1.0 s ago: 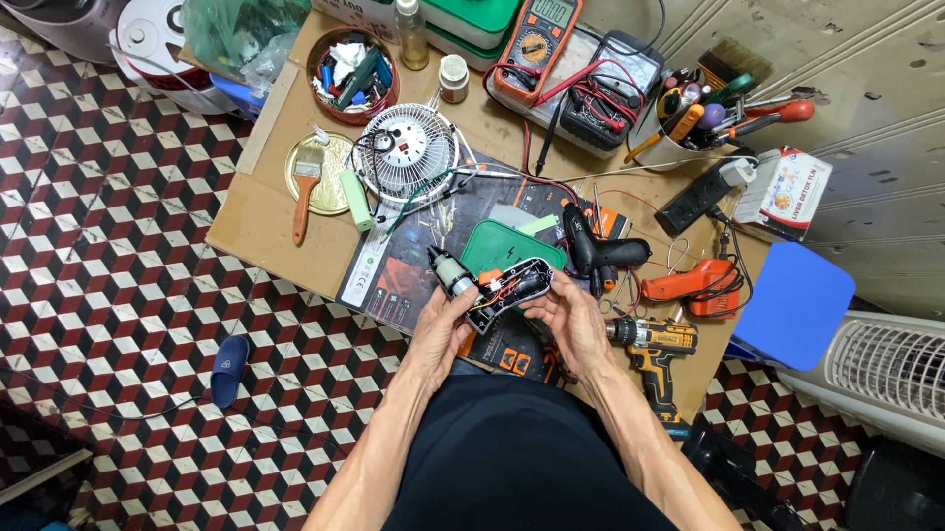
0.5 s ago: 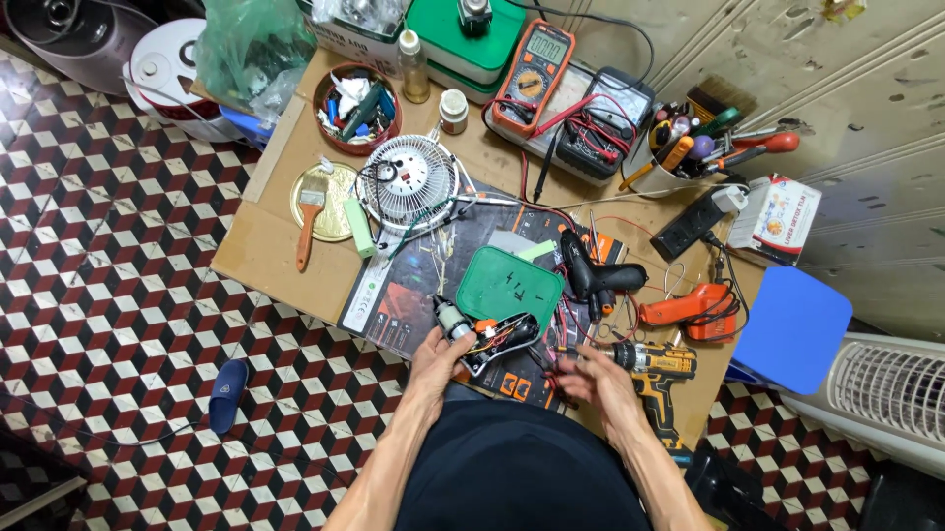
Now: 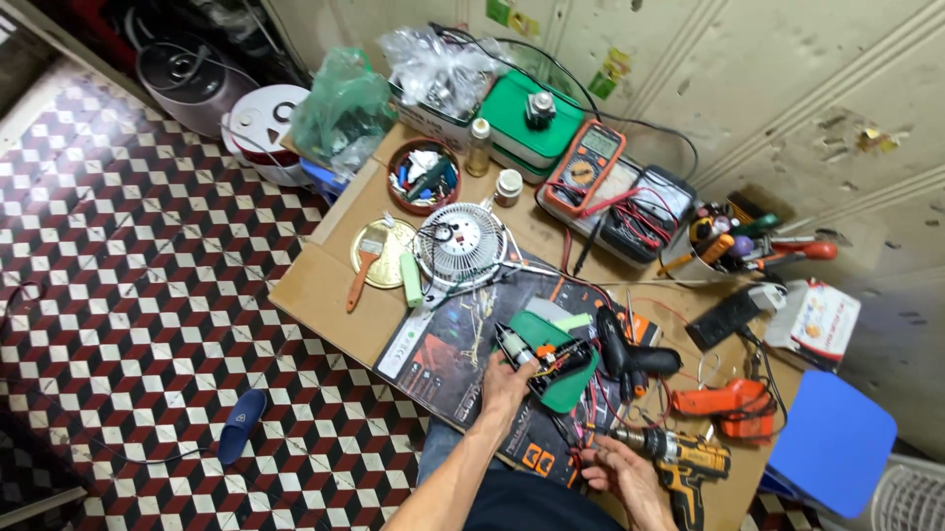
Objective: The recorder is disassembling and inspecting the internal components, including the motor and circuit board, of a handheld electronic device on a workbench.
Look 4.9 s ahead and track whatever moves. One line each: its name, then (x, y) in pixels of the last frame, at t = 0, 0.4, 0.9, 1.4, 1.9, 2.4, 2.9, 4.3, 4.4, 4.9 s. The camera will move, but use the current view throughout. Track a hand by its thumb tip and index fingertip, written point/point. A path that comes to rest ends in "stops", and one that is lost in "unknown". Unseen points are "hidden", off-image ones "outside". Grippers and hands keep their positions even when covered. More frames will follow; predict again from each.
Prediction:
long dark green plastic piece: (428, 177) (428, 177) (428, 177) (456, 178) (427, 176) (434, 158) (446, 175) (459, 179) (455, 176) (461, 168)
crumpled white tissue: (422, 161) (422, 161) (422, 161) (422, 161) (422, 161) (422, 161) (453, 181) (433, 131) stops
left hand: (534, 362)/(512, 353) (452, 381)/(460, 378) (424, 210)/(417, 192) (450, 199)/(452, 170) (423, 185)/(426, 178) (430, 177)/(430, 163) (442, 199)/(441, 184) (453, 213)/(451, 177) (445, 205)/(445, 175) (480, 195)/(450, 170)
right hand: (607, 453)/(596, 438) (574, 424)/(568, 411) (544, 410)/(541, 402) (503, 417)/(506, 414) (501, 383)/(506, 384) (493, 373)/(502, 378) (483, 363)/(492, 366) (479, 366)/(491, 372) (481, 368)/(491, 373) (478, 375)/(491, 375)

